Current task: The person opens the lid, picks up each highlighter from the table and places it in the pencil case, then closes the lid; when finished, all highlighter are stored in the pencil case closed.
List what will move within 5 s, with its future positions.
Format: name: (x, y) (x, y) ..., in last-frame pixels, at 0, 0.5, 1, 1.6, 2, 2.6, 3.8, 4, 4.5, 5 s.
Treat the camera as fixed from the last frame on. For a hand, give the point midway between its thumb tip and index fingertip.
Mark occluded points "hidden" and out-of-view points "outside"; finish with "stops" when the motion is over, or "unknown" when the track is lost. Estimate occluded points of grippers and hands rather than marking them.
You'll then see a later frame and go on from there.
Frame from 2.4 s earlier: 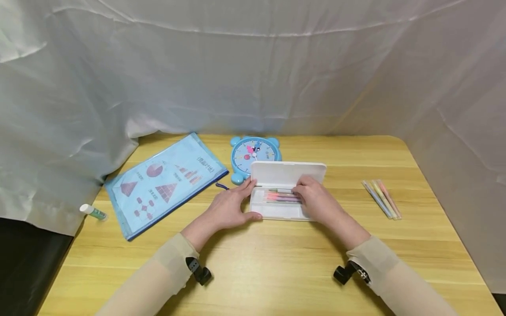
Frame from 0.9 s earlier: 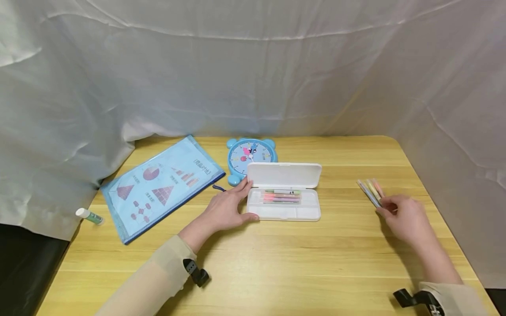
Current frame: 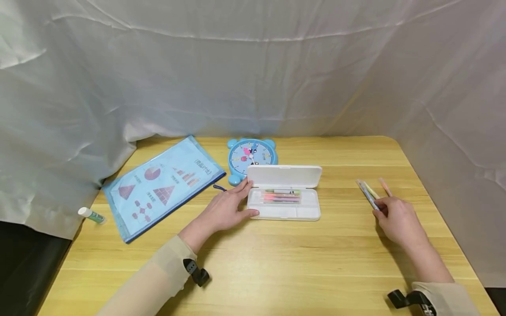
blue highlighter: (372, 198) (362, 196) (350, 180) (315, 182) (284, 193) (273, 210) (275, 213) stops
right hand: (374, 207) (371, 203) (360, 189) (326, 189) (300, 199) (284, 210) (309, 202) (330, 197) (379, 195) (384, 207)

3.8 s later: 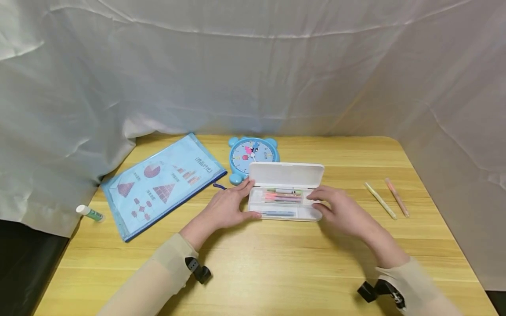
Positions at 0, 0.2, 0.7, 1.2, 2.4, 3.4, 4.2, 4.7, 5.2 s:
yellow highlighter: (381, 201) (381, 201) (381, 201) (382, 199) (344, 182) (288, 198) (276, 207) stops
right hand: (311, 202) (334, 198) (382, 196) (386, 208) (352, 191) (300, 202) (287, 208) (289, 207) (327, 196)

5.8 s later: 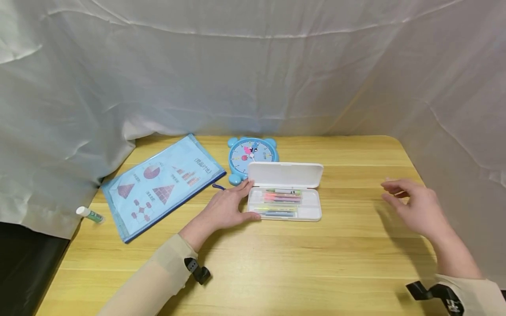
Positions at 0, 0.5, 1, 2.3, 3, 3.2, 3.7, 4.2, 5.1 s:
orange highlighter: (396, 196) (397, 196) (394, 197) (329, 189) (285, 199) (280, 203) (276, 207) stops
right hand: (384, 191) (400, 199) (400, 205) (334, 193) (294, 203) (289, 204) (284, 208) (290, 201) (333, 162)

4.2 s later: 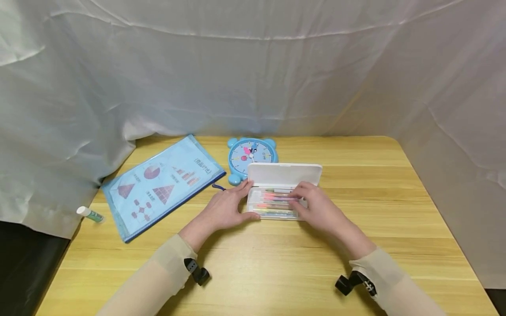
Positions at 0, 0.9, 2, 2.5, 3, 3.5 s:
right hand: (289, 201) (331, 162) (318, 174) (318, 176) (318, 186) (317, 193)

